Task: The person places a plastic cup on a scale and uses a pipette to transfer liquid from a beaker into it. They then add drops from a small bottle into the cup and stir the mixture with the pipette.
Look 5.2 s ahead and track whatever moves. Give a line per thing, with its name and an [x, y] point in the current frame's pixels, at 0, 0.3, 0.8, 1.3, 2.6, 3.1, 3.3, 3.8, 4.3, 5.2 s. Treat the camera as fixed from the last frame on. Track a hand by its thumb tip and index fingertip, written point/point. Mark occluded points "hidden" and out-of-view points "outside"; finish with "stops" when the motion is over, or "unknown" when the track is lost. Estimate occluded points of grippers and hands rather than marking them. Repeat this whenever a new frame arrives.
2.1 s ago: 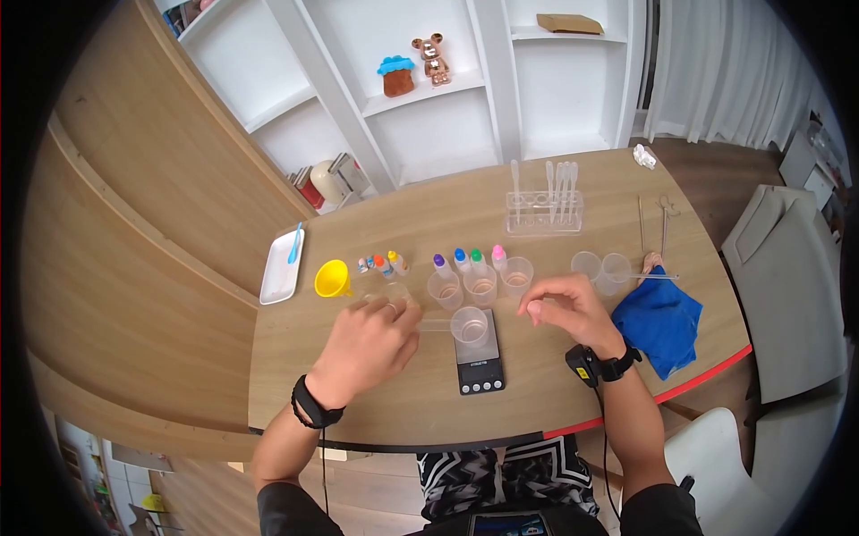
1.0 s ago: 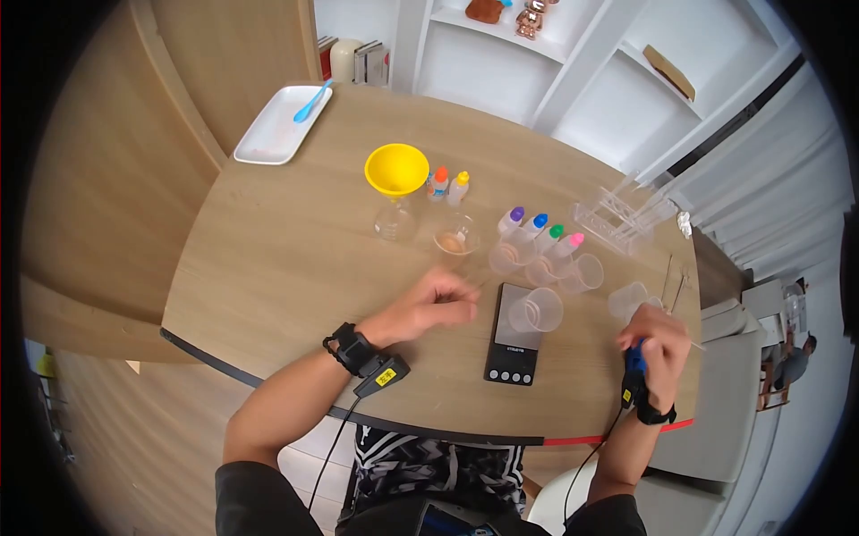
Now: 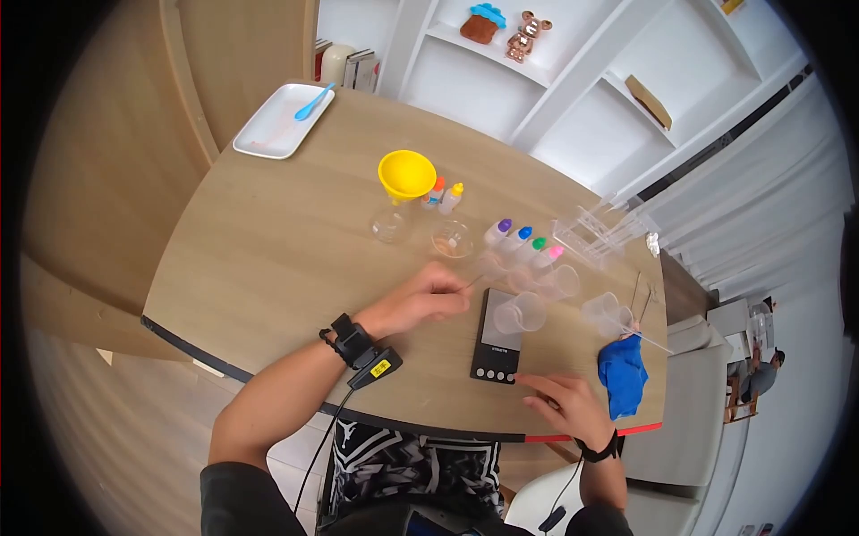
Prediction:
clear plastic cup: [521, 314] [521, 314] [521, 314] [521, 314] [521, 314] [513, 318] [544, 340] [587, 301] [582, 295] [582, 295]
clear test tube: [474, 281] [479, 284] [480, 283] [477, 283] [479, 288] [478, 287] [477, 288] [478, 286] [490, 303] [595, 316]
left hand: [466, 306]/[447, 317] [469, 309]/[448, 318] [469, 308]/[448, 314] [465, 309]/[444, 316] [469, 315]/[447, 320] [467, 314]/[443, 317] [466, 315]/[445, 318] [466, 316]/[444, 318] [475, 336]/[459, 337] [452, 271]/[471, 221]
right hand: [525, 404]/[518, 372] [513, 409]/[505, 378] [507, 401]/[504, 380] [527, 400]/[536, 402] [522, 402]/[516, 383] [518, 338]/[517, 300] [548, 360]/[553, 322] [587, 312]/[599, 282] [548, 329]/[560, 288] [609, 304]/[596, 301]

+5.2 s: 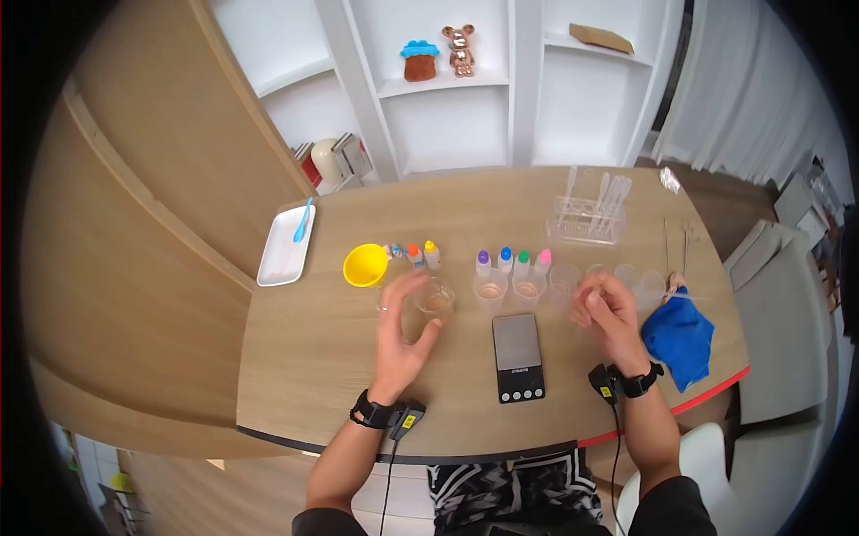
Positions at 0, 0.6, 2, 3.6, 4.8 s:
clear test tube: [578, 312] [564, 322] [544, 329] hidden [543, 337]
small glass beaker: [434, 300] [435, 302] [516, 321] [523, 327] [523, 326]
left hand: [432, 324]/[425, 280] [444, 319]/[435, 282] [511, 352]/[524, 293] [519, 353]/[542, 291] [519, 354]/[546, 292]
right hand: [587, 295]/[575, 296] [571, 322]/[555, 309] [550, 355]/[549, 341] unknown

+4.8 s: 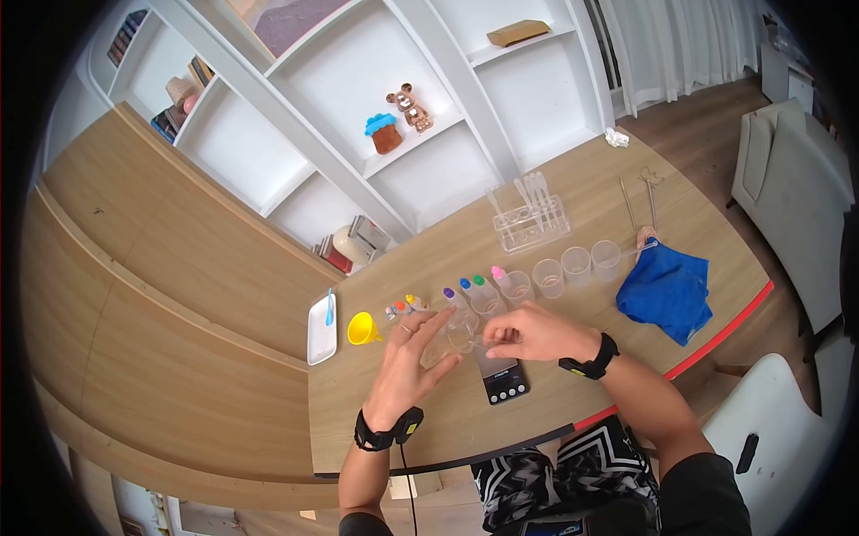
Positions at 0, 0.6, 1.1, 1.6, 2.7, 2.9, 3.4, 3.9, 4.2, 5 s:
clear test tube: [482, 342] [482, 341] [483, 339] [486, 334] [478, 349] [467, 355] [427, 361] [419, 357] [416, 352] [413, 353]
small glass beaker: [450, 339] [449, 338] [414, 340] [420, 333] stops
left hand: [456, 360]/[451, 309] [455, 360]/[447, 313] [427, 352]/[411, 322] [431, 342]/[414, 320] [491, 362]/[501, 348] [464, 360]/[466, 362] [420, 361]/[418, 378] [424, 368]/[416, 379] stops
right hand: [492, 355]/[494, 344] [491, 354]/[494, 343] [492, 349]/[492, 341] [491, 341]/[494, 332] [483, 350]/[478, 343] [483, 348]/[479, 341] [492, 318]/[503, 330] [497, 305]/[516, 326] [442, 289]/[443, 282] [455, 285]/[448, 280]

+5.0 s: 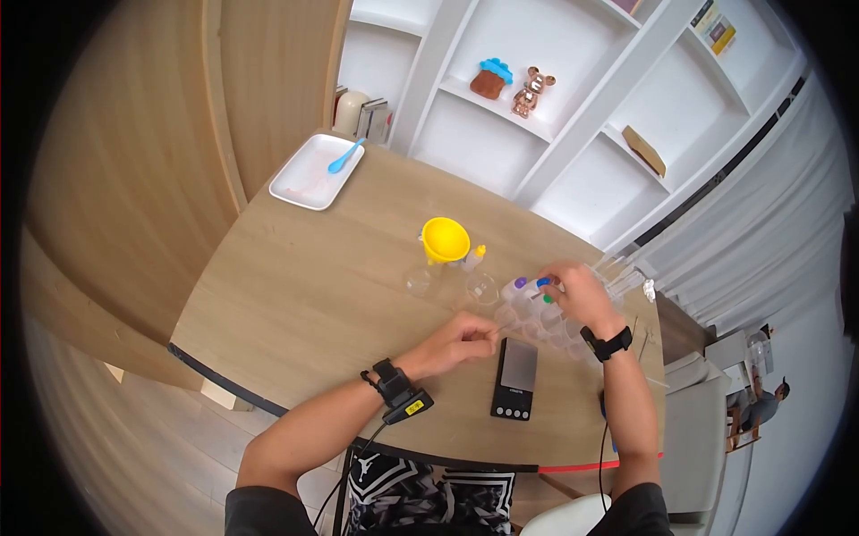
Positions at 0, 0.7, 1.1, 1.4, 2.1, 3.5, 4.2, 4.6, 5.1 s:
clear test tube: [503, 327] [507, 328] [507, 323] [496, 329] [508, 339] [509, 342] stops
dropper bottle with purple collar: [513, 289] [513, 289] [533, 274] [536, 331] [516, 358] [515, 366] [513, 360] [516, 363] [564, 336]
purple bottle cap: [519, 283] [519, 283] [546, 269] [556, 323] [534, 352] hidden [566, 387] stops
left hand: [495, 350]/[482, 355] [496, 349]/[481, 355] [497, 347]/[487, 349] [510, 347]/[513, 334] [510, 367]/[521, 353] [508, 372]/[517, 361] [513, 367]/[518, 357] [513, 370]/[520, 358] [511, 346]/[522, 366]
right hand: [547, 290]/[543, 279] [536, 286]/[532, 274] [552, 275]/[554, 267] [554, 325]/[562, 318] [533, 359]/[536, 349] [540, 370]/[538, 358] [565, 394]/[565, 383] [526, 376]/[534, 350] [560, 354]/[564, 321]

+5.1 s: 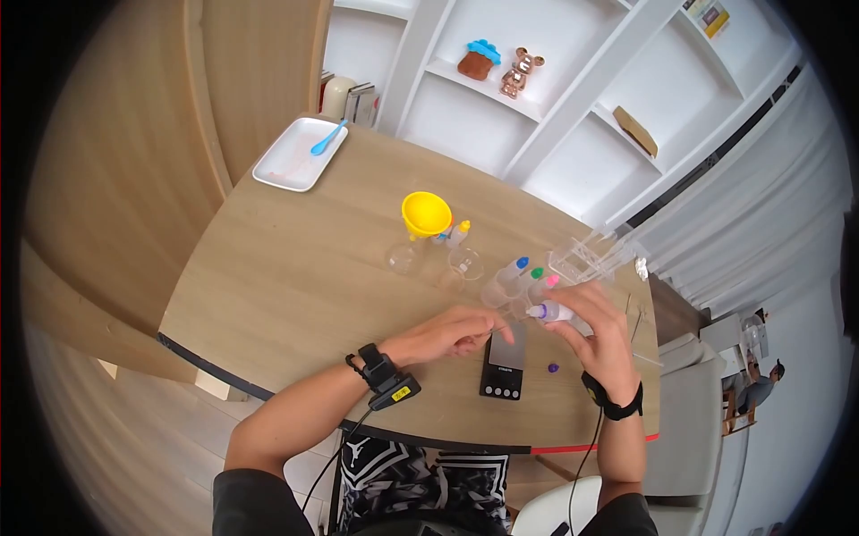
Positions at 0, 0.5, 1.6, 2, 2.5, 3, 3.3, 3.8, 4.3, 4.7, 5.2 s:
dropper bottle with purple collar: [553, 312] [544, 320] [511, 347] [509, 337] [510, 338] [513, 338] [513, 345] [513, 343] [514, 340] [513, 340] [565, 271]
purple bottle cap: [553, 367] [553, 367] [555, 366] [555, 366] [572, 348] [539, 335] [535, 344] [538, 341] [539, 337] [539, 338] [589, 270]
left hand: [496, 322]/[509, 344] [495, 325]/[500, 358] [499, 355]/[504, 343] [500, 345]/[505, 337] stops
right hand: [548, 330]/[551, 295] [555, 336]/[546, 304] [514, 361]/[521, 331] [559, 372]/[560, 355] [567, 356]/[571, 342] [543, 344]/[544, 331] [541, 347]/[553, 337] [543, 350]/[556, 338] [542, 349]/[552, 336] [535, 347]/[541, 333] [577, 278]/[580, 267]

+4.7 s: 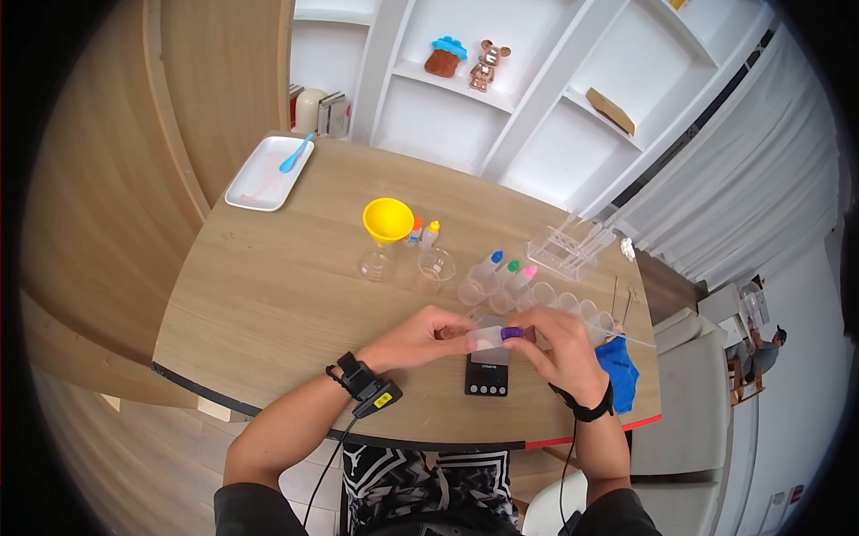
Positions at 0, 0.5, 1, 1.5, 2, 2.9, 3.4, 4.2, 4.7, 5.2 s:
clear test tube: [474, 318] [473, 317] [468, 318] [469, 319] [468, 320] [465, 319] [468, 316] [458, 326] stops
dropper bottle with purple collar: [490, 336] [534, 262] [474, 257] stops
purple bottle cap: [513, 332] [558, 258] [479, 246] stops
thin clear stirring rod: [632, 339] [632, 339] [632, 339] [632, 339] [629, 338] [647, 305] [566, 280] [460, 316] stops
left hand: [477, 345]/[483, 340] [477, 342]/[486, 338] [472, 329]/[475, 347] [467, 322]/[472, 339] [463, 322]/[472, 335] [461, 314]/[472, 336] [461, 315]/[470, 340] stops
right hand: [510, 343]/[514, 328] [545, 268]/[548, 256] [483, 251]/[479, 243] [523, 247]/[523, 233] [673, 342]/[663, 340] [714, 306]/[700, 303] [625, 257]/[614, 259] [509, 321]/[523, 308] stops

